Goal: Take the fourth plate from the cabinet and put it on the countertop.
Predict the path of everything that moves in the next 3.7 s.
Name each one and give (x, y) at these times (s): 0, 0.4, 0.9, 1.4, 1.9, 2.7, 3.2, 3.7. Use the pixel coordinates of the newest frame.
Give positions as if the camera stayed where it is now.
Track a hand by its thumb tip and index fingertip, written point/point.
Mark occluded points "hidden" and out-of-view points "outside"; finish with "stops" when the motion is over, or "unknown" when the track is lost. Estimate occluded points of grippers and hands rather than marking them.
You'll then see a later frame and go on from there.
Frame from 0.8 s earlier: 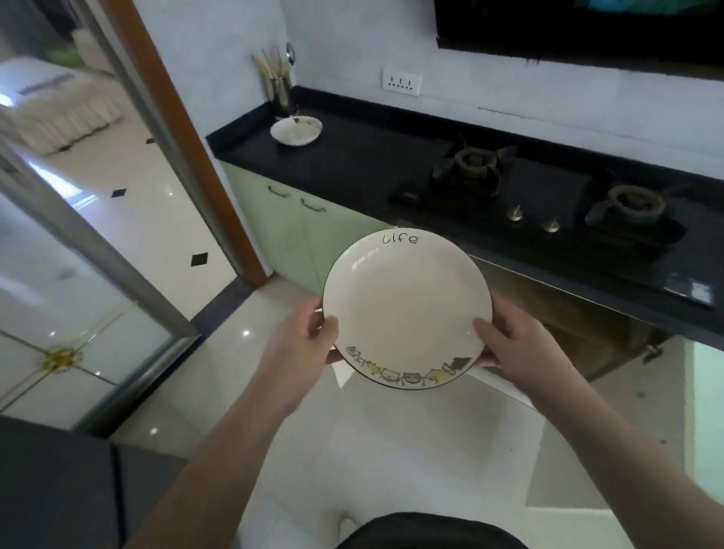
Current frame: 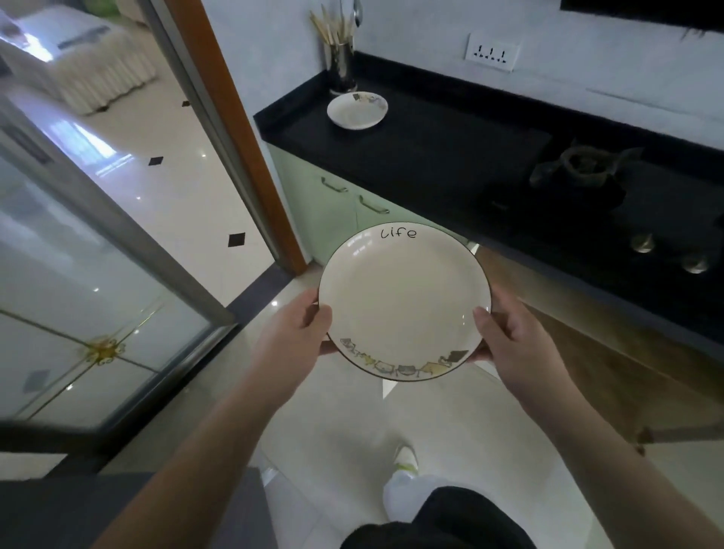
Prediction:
white plate with "Life" lettering and cartoon cats: (404, 301) (342, 236) (279, 172) (353, 139) (396, 123) (422, 134) (427, 144) (430, 145)
left hand: (324, 306)/(343, 290) (275, 249)/(290, 231) (227, 171)/(241, 161) (312, 133)/(324, 124) (359, 123)/(370, 114) (392, 130)/(397, 124) (398, 135)/(403, 134) (402, 134)/(405, 134)
right hand: (476, 308)/(463, 283) (400, 238)/(387, 221) (326, 184)/(317, 163) (388, 155)/(387, 138) (429, 132)/(431, 117) (445, 146)/(455, 145) (450, 157)/(459, 155) (454, 158)/(463, 157)

